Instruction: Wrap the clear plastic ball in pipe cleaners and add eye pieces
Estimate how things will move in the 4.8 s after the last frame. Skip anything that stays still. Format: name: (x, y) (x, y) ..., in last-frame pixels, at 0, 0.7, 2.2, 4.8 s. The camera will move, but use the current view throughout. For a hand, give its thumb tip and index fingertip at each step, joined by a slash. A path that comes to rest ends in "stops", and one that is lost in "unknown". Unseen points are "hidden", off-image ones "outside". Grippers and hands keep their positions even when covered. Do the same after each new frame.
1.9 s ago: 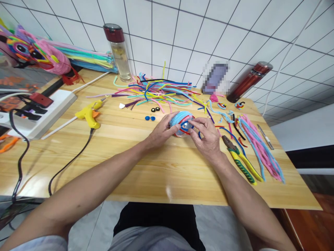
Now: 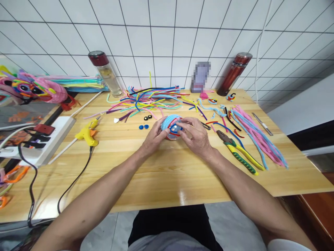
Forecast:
clear plastic ball wrapped in pipe cleaners: (172, 127) (172, 127) (169, 128) (56, 79)
blue pipe cleaner ring: (175, 129) (175, 130) (174, 128) (176, 137)
left hand: (170, 129)/(169, 117) (169, 129)/(168, 117) (168, 129)/(166, 116) (58, 86)/(48, 70)
right hand: (180, 130)/(175, 124) (179, 130)/(175, 124) (177, 127)/(176, 124) (86, 140)/(94, 130)

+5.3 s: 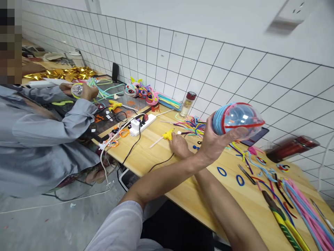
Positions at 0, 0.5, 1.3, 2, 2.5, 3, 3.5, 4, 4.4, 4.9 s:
clear plastic ball wrapped in pipe cleaners: (237, 121) (211, 125) (211, 153) (213, 154) (213, 154) (212, 152) (206, 148) stops
yellow hot glue gun: (169, 135) (244, 168) (237, 178) (235, 179) (235, 179) (247, 178) (264, 176) (262, 174) (259, 175) (253, 174)
blue pipe cleaner ring: (222, 172) (222, 172) (222, 172) (222, 172) (222, 172) (222, 172) (222, 172) (224, 173) (213, 176) (209, 173)
left hand: (248, 126)/(225, 110) (221, 134)/(207, 122) (219, 166)/(209, 143) (218, 167)/(211, 144) (219, 168)/(212, 144) (216, 164)/(209, 142) (222, 169)/(224, 163) (225, 174)/(223, 176) (216, 174)/(212, 171) (209, 176)/(210, 172)
right hand: (168, 141)/(170, 134) (241, 178)/(236, 171) (232, 181)/(227, 179) (228, 182)/(225, 181) (227, 182)/(224, 182) (237, 180)/(233, 178) (253, 176)/(248, 175) (252, 176)/(246, 175) (249, 176)/(243, 173) (245, 176)/(240, 176)

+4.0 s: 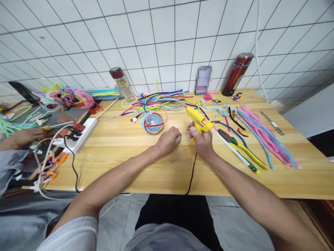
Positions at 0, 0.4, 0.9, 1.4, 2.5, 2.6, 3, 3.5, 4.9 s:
yellow hot glue gun: (199, 120) (198, 122) (192, 124) (192, 139) (194, 143) stops
blue pipe cleaner ring: (180, 135) (169, 145) stops
left hand: (180, 136)/(179, 139) (168, 142)/(167, 141) (165, 147)/(167, 143) (164, 147)/(164, 145) stops
right hand: (191, 127)/(189, 128) (189, 128)/(187, 128) (185, 131)/(185, 132) (188, 146)/(188, 147) (190, 150)/(190, 152) (190, 150)/(190, 152) (189, 149)/(187, 150) (188, 148)/(188, 151) (189, 149)/(189, 151)

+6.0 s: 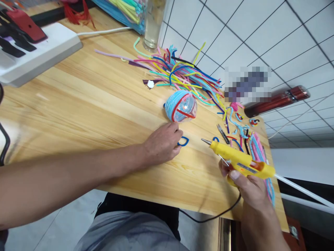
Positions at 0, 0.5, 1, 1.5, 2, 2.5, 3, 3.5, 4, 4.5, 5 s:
yellow hot glue gun: (241, 160) (210, 151) (205, 151) (204, 151) (204, 152) (204, 152) (204, 152) (214, 153) (209, 153) (210, 157) (233, 152)
right hand: (227, 168)/(224, 169) (204, 161)/(202, 160) (200, 161)/(199, 163) (200, 161)/(198, 165) (201, 161)/(197, 164) (201, 161)/(197, 165) (200, 161)/(195, 163) (208, 163)/(204, 165) (204, 160)/(202, 162) (205, 161)/(208, 166) (217, 154)/(219, 150)

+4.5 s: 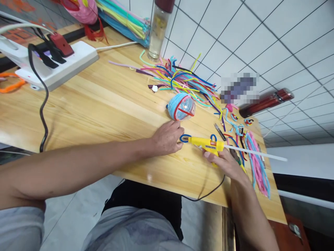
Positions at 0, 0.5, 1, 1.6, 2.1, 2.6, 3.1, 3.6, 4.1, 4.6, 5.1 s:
clear plastic ball wrapped in pipe cleaners: (181, 107) (181, 107) (181, 107) (181, 107) (181, 107) (183, 107) (179, 107) (180, 108) (181, 114) stops
yellow hot glue gun: (207, 144) (226, 142) (211, 142) (231, 156) stops
blue pipe cleaner ring: (185, 139) (185, 139) (186, 139) (199, 140) (198, 140) (205, 132) (207, 125) (201, 126) (195, 119) (187, 117) (189, 116)
left hand: (180, 142)/(180, 136) (181, 140)/(180, 136) (184, 142)/(183, 141) (199, 139)/(190, 140) (202, 141)/(189, 139) (178, 107)/(177, 101) (177, 116)/(182, 95) (183, 122)/(185, 97) (184, 129)/(186, 103) (184, 129)/(182, 101) (185, 129)/(185, 102)
right hand: (204, 153)/(207, 158) (214, 148)/(216, 145) (208, 148)/(213, 138) (220, 151)/(218, 145) (200, 139)/(195, 136) (210, 129)/(205, 127) (210, 126)/(206, 120) (204, 123)/(202, 122) (200, 119)/(208, 111) (193, 116)/(203, 110) (196, 115)/(206, 110)

